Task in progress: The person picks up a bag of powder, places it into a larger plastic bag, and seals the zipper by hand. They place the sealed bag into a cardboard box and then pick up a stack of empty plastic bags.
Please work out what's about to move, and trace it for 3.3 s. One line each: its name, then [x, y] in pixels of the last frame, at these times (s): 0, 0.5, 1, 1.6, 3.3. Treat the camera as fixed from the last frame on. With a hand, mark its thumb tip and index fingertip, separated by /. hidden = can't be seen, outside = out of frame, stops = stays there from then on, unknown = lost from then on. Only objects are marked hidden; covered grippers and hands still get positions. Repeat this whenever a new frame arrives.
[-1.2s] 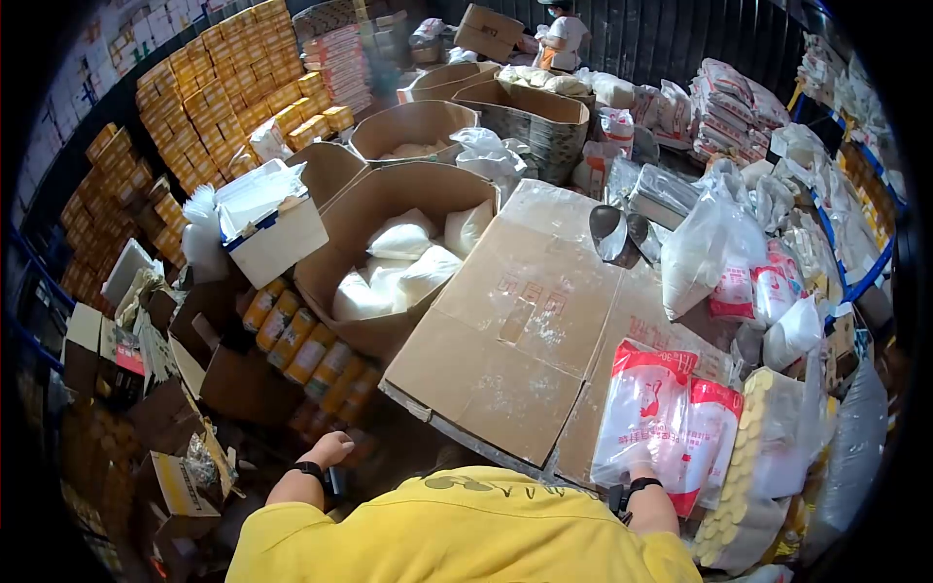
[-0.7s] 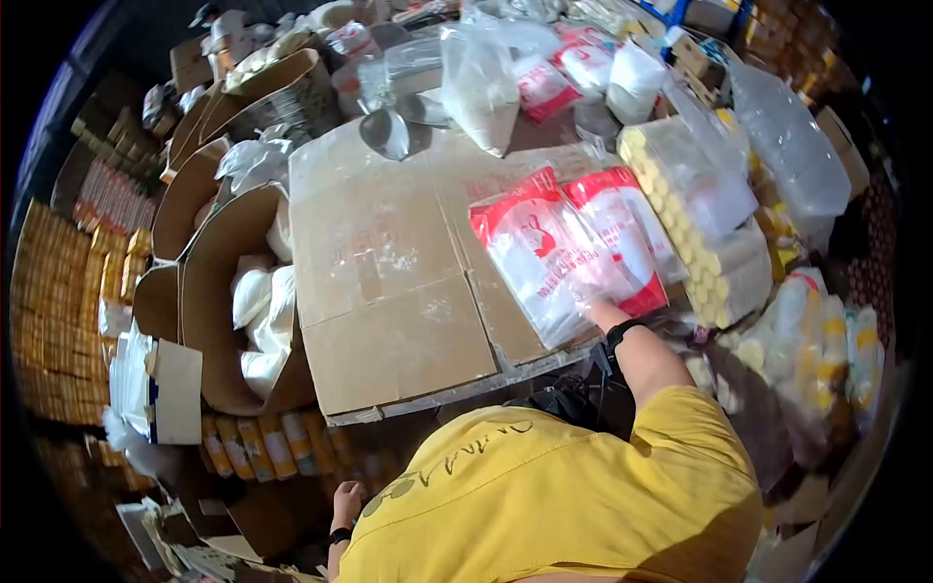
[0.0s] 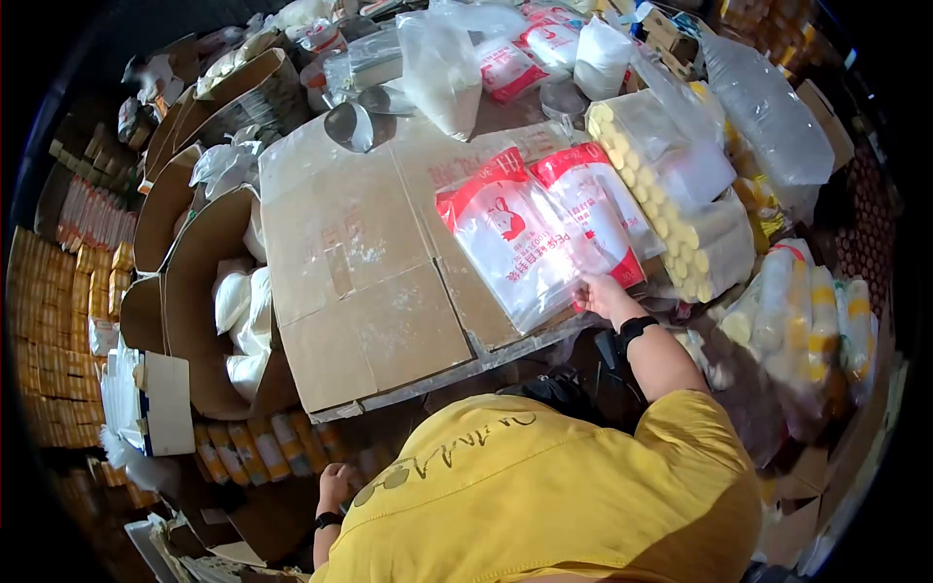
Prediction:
right hand: [583, 270]/[576, 281] [607, 269]/[618, 279] [584, 286]/[597, 273] [578, 200]/[569, 195] [594, 304]/[601, 310]

